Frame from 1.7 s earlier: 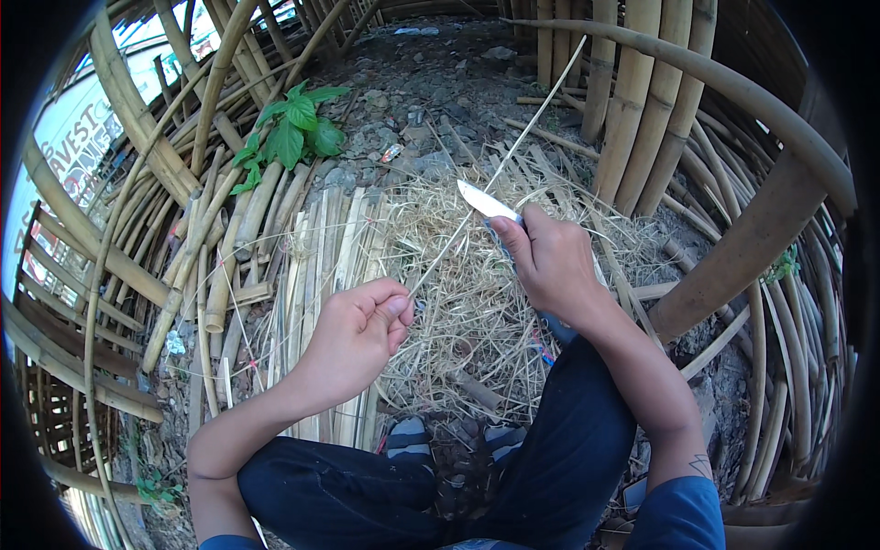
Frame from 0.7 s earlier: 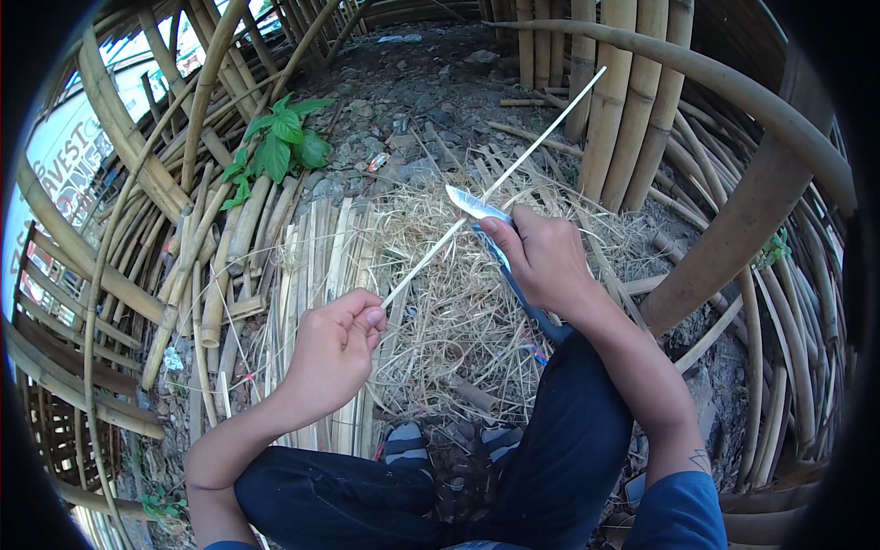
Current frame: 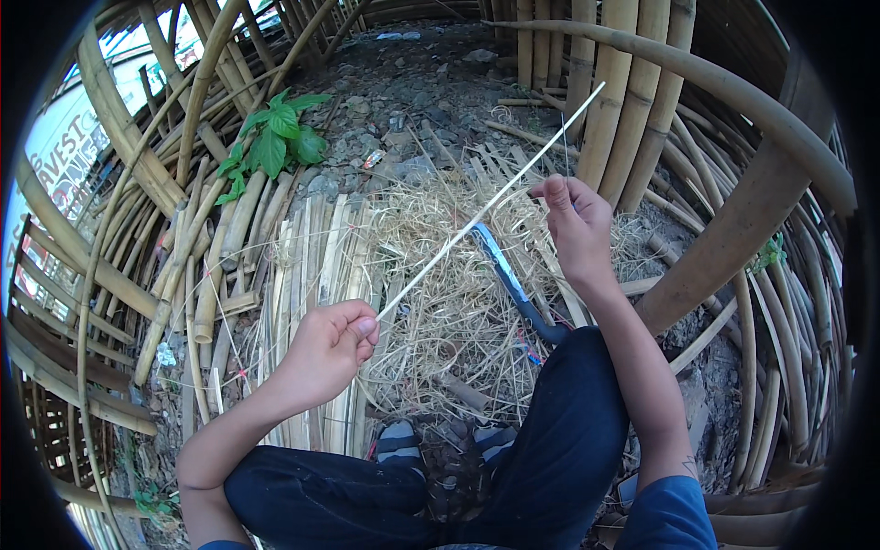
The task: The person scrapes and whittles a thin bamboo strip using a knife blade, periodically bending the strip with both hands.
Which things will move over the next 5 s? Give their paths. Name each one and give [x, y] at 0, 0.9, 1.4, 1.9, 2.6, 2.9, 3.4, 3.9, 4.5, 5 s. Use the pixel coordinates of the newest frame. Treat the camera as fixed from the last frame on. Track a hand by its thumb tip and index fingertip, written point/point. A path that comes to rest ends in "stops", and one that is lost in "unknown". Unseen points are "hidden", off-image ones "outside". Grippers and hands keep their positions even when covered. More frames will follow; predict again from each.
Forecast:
thin bamboo strip: [419, 276] [399, 240] [358, 231] [342, 213] [323, 85] [300, 81] [352, 131] [346, 235] [418, 270] [413, 268]
small blue-handled knife: [567, 172] [602, 177] [631, 184] [638, 199] [552, 199] [524, 247] [621, 196] [631, 188] [391, 295] [397, 290]
left hand: [373, 320]/[377, 341] [330, 279]/[329, 277] [304, 264]/[293, 259] [255, 252]/[241, 256] [151, 203]/[148, 206] [145, 194]/[141, 199] [166, 216]/[163, 213] [311, 261]/[311, 258] [376, 303]/[380, 326] [377, 299]/[387, 313]
right hand: [551, 177]/[539, 205] [571, 167]/[568, 177] [620, 158]/[612, 172] [642, 165]/[629, 170] [532, 215]/[554, 172] [508, 264]/[512, 199] [602, 171]/[600, 176] [619, 173]/[602, 171] [407, 296]/[422, 332] [419, 285]/[429, 318]

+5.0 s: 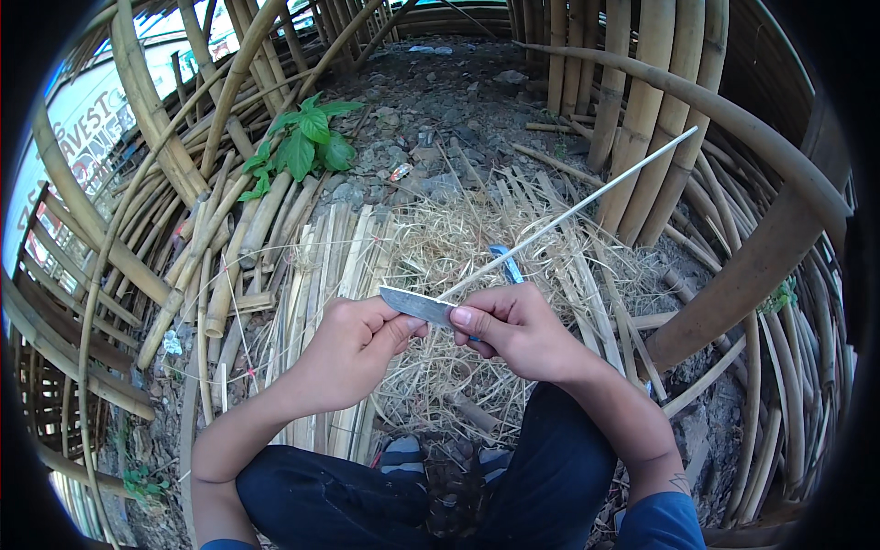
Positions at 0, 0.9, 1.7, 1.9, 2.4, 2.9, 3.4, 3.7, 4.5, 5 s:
thin bamboo strip: [451, 291] [416, 285] [473, 297] [471, 295] [467, 302] [481, 304] [476, 315] [476, 313] [467, 321] [472, 310]
small blue-handled knife: [433, 312] [466, 282] [443, 313] [446, 312] [439, 319] [459, 320] [445, 334] [446, 331] [444, 344] [451, 331]
left hand: [413, 319]/[420, 334] [391, 314]/[398, 332] [429, 338]/[443, 339] [420, 340]/[435, 339] [417, 342]/[433, 343] [423, 350]/[436, 351] [430, 355]/[443, 363] [428, 352]/[442, 360] [416, 347]/[431, 365] [419, 347]/[425, 376]
right hand: [455, 310]/[461, 342] [480, 287]/[482, 326] [459, 314]/[465, 348] [473, 302]/[480, 337] [457, 321]/[469, 356] [480, 316]/[492, 358] [462, 334]/[471, 365] [467, 332]/[477, 357] [445, 360]/[476, 356] [446, 347]/[488, 335]

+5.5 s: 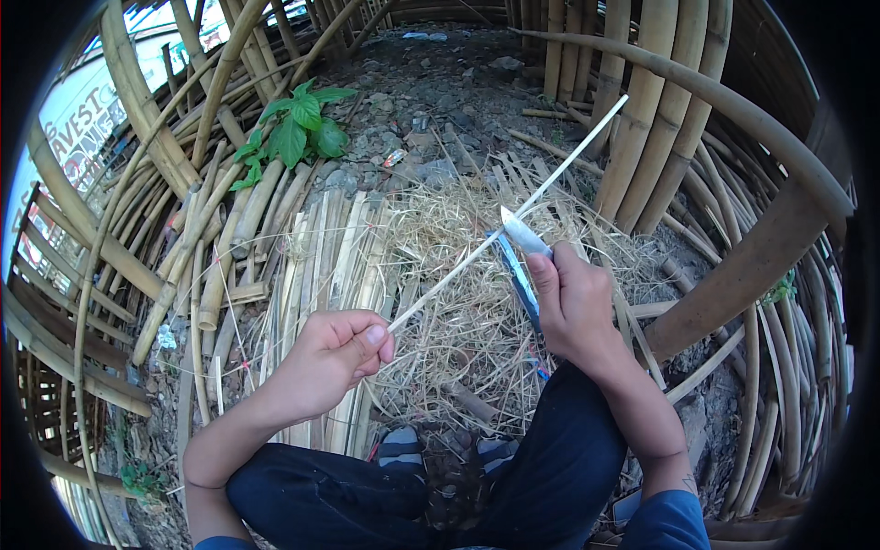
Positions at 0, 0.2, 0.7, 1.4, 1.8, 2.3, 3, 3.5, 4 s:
thin bamboo strip: [433, 291] [462, 271] [482, 288] [445, 272] [471, 276] [488, 296] [487, 289] [483, 290] [443, 282]
small blue-handled knife: [533, 243] [470, 295] [454, 302] [547, 221] [465, 298] [462, 312] [463, 304] [462, 303] [611, 202]
left hand: [386, 330]/[394, 360] [400, 327]/[412, 346] [421, 345]/[442, 326] [387, 332]/[405, 314] [414, 318]/[429, 322] [435, 337]/[447, 336] [430, 332]/[444, 329] [425, 333]/[439, 333] [392, 327]/[412, 329]
right hand: [518, 268]/[544, 282] [477, 305]/[506, 312] [449, 322]/[489, 321] [519, 253]/[545, 277] [475, 309]/[494, 322] [475, 316]/[475, 347] [478, 308]/[484, 338] [481, 308]/[486, 335] [593, 221]/[579, 251]

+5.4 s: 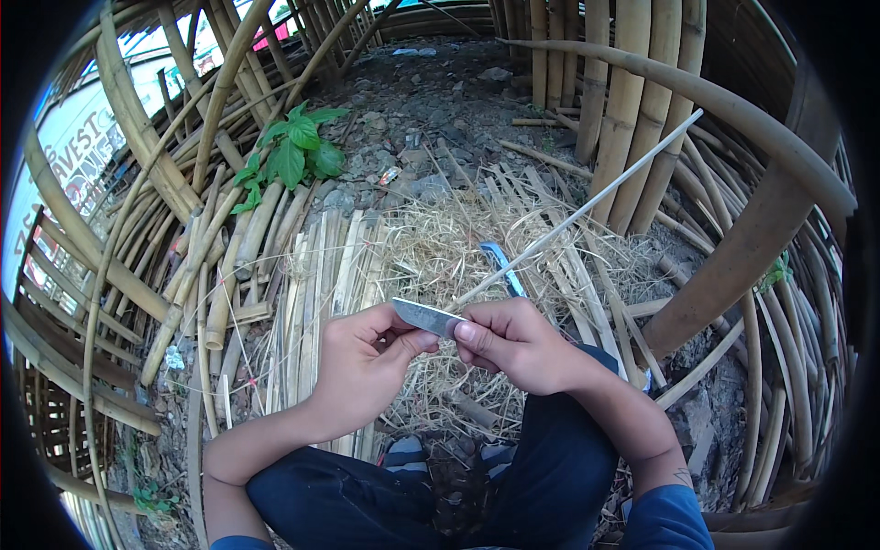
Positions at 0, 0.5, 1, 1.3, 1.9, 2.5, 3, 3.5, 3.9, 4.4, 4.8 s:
thin bamboo strip: [462, 300] [465, 294] [423, 276] [455, 285] [449, 283] [434, 297] [434, 276] [447, 280] [447, 281] [428, 286] [426, 304]
small blue-handled knife: [441, 323] [452, 318] [539, 240] [453, 310] [431, 305] [498, 230] [484, 249] [424, 302] [427, 302] [486, 251] [455, 283]
left hand: [428, 335]/[433, 325] [427, 335]/[429, 335] [386, 320]/[387, 322] [417, 328]/[422, 325] [411, 328]/[422, 330] [399, 337]/[412, 333] [404, 319]/[414, 314] [413, 323]/[423, 327] [413, 323]/[423, 325] [397, 325]/[410, 328] [408, 332]/[421, 334]
right hand: [456, 328]/[467, 359] [464, 319]/[472, 352] [545, 251]/[535, 286] [454, 321]/[482, 323] [431, 316]/[464, 310] [501, 245]/[516, 261] [491, 263]/[496, 269] [434, 318]/[453, 309] [436, 316]/[457, 309] [491, 267]/[504, 268] [462, 300]/[477, 294]

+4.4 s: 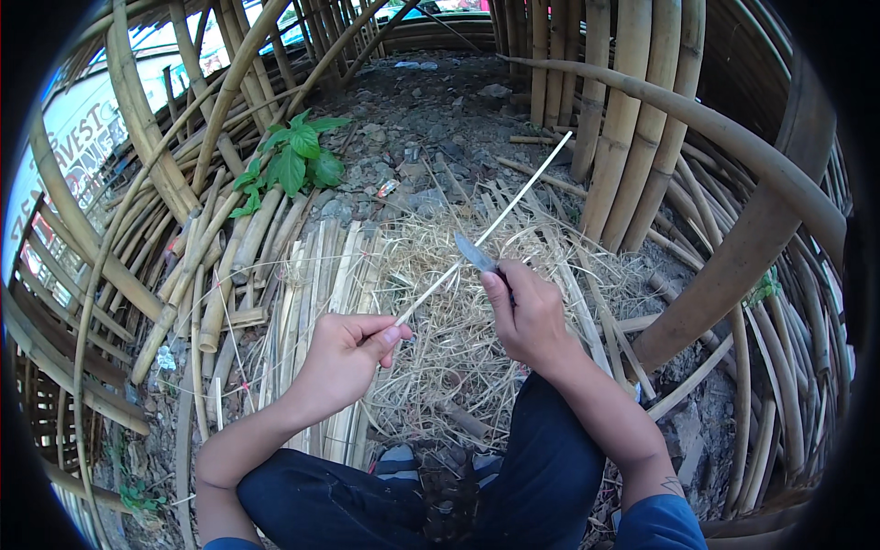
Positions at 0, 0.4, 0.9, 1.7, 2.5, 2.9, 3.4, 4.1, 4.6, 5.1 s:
thin bamboo strip: [428, 294] [426, 311] [457, 284] [428, 312] [382, 315] [397, 346] [380, 327] [340, 284] [375, 327] [387, 302]
small blue-handled knife: [484, 263] [454, 291] [448, 298] [524, 241] [540, 243] [548, 244] [556, 248] [602, 245] [631, 243] [574, 262]
left hand: [398, 331]/[409, 333] [408, 337]/[420, 340] [411, 336]/[420, 335] [387, 352]/[399, 357] [332, 369]/[344, 375] [346, 388]/[358, 393] [315, 369]/[334, 352] [277, 339]/[291, 329] [333, 348]/[339, 339] [353, 332]/[361, 331]
right hand: [489, 277]/[500, 279] [461, 308]/[474, 302] [458, 315]/[472, 306] [532, 255]/[537, 265] [582, 239]/[582, 249] [554, 257]/[555, 261] [558, 257]/[557, 258] [597, 232]/[580, 247] [627, 227]/[609, 237] [584, 238]/[565, 254]

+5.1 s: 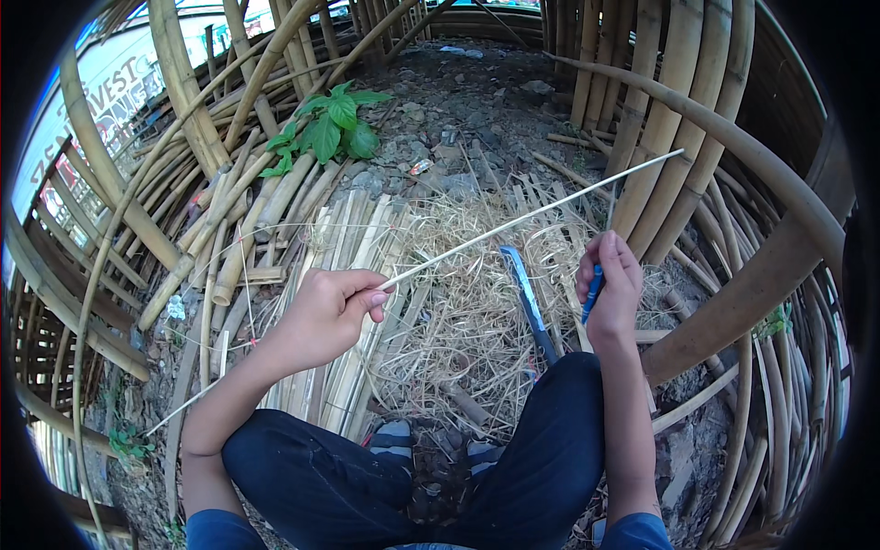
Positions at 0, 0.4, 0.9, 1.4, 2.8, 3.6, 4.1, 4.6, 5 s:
thin bamboo strip: [415, 269] [447, 286] [435, 270] [452, 293] [437, 296] [406, 298] [436, 314] [436, 310] [428, 303]
small blue-handled knife: [602, 258] [430, 303] [474, 270] [434, 310] [479, 285] [562, 252] [484, 301] [496, 295] [512, 283]
left hand: [377, 294]/[385, 294] [412, 311]/[435, 301] [408, 292]/[424, 294] [411, 318]/[442, 306] [398, 316]/[414, 320] [341, 330]/[361, 332] [389, 338]/[408, 340] [383, 339]/[399, 342] [365, 336]/[385, 341]
right hand: [615, 236]/[594, 249] [439, 307]/[441, 328] [468, 285]/[469, 305] [443, 313]/[452, 336] [486, 291]/[485, 312] [557, 260]/[551, 279] [488, 306]/[486, 328] [506, 300]/[503, 320] [518, 291]/[515, 309]

